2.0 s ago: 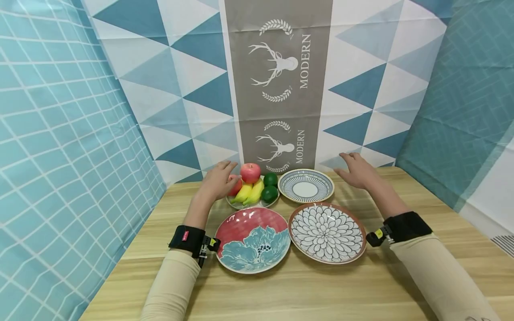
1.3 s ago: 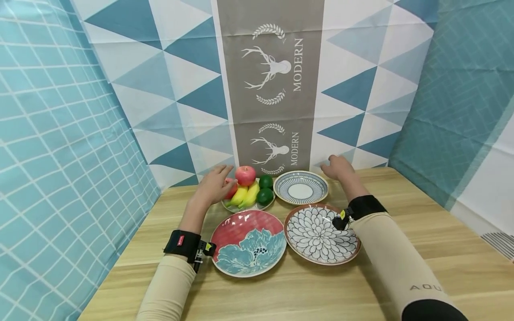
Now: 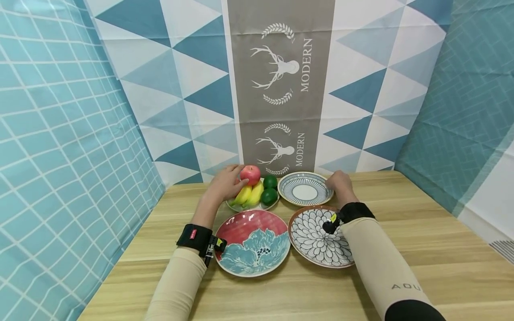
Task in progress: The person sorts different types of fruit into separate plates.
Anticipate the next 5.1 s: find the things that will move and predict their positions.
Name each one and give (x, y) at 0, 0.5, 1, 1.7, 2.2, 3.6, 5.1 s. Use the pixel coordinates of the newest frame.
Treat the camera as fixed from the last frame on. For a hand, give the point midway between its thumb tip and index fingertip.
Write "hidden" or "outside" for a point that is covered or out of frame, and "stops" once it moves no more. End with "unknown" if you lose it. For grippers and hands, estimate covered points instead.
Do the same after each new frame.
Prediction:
red apple: (251, 175) (251, 175) (251, 175) (252, 176) (251, 175) (252, 175) (287, 169)
left hand: (242, 173) (249, 163) (253, 158) (254, 168) (255, 172) (255, 172) (291, 170)

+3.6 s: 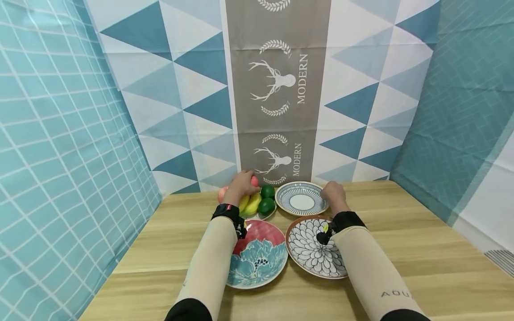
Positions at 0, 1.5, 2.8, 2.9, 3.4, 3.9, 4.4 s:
red apple: (250, 184) (284, 178) (312, 195) (312, 195) (312, 196) (311, 196) (307, 196)
left hand: (253, 180) (288, 179) (317, 196) (317, 196) (316, 198) (316, 196) (312, 189)

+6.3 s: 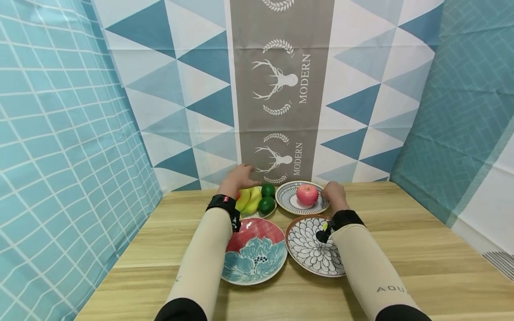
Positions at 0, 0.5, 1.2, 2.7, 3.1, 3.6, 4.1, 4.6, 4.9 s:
red apple: (229, 195) (229, 195) (229, 195) (228, 189) (236, 180) (256, 176) (273, 179) (285, 185) (289, 190)
left hand: (252, 177) (236, 183) (231, 194) (230, 188) (238, 178) (258, 175) (276, 177) (289, 185) (293, 190)

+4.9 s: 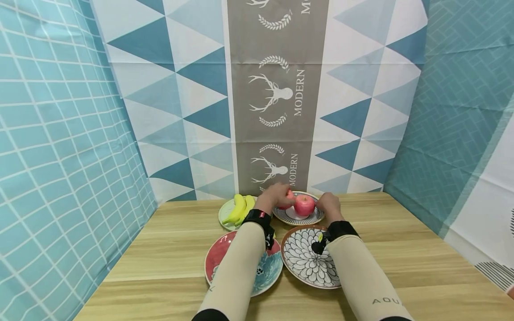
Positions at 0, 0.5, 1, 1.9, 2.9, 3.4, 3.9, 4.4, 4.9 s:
left hand: (288, 199) (289, 204) (291, 205) (279, 198) (250, 191) (254, 198) (261, 205) (264, 216) (264, 217)

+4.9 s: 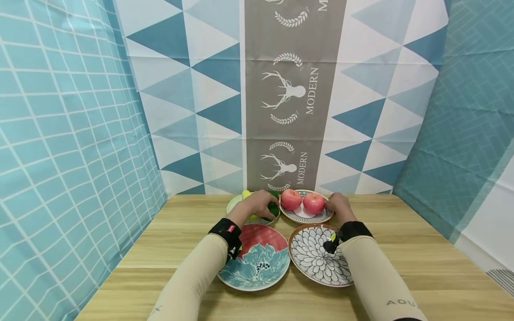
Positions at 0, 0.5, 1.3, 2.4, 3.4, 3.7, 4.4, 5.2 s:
green avocado: (271, 210) (271, 210) (272, 210) (272, 211) (272, 210) (272, 209) (279, 201) (296, 208)
left hand: (273, 214) (273, 214) (274, 213) (273, 214) (273, 213) (273, 213) (282, 206) (300, 213)
right hand: (327, 208) (332, 201) (335, 202) (331, 232) stops

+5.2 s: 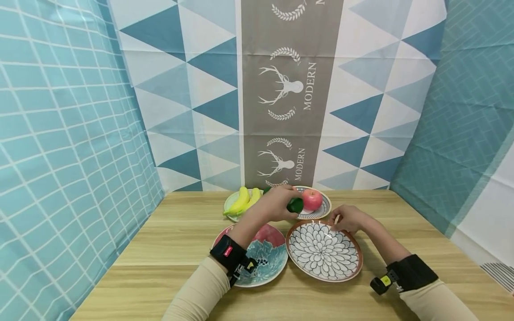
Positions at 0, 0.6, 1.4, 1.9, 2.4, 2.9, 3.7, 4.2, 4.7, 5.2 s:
green avocado: (294, 205) (309, 217) (324, 236) (333, 249) (333, 256) stops
left hand: (298, 210) (312, 222) (327, 243) (337, 257) (337, 267) (340, 263) (309, 219) (291, 213) (281, 196) (273, 190)

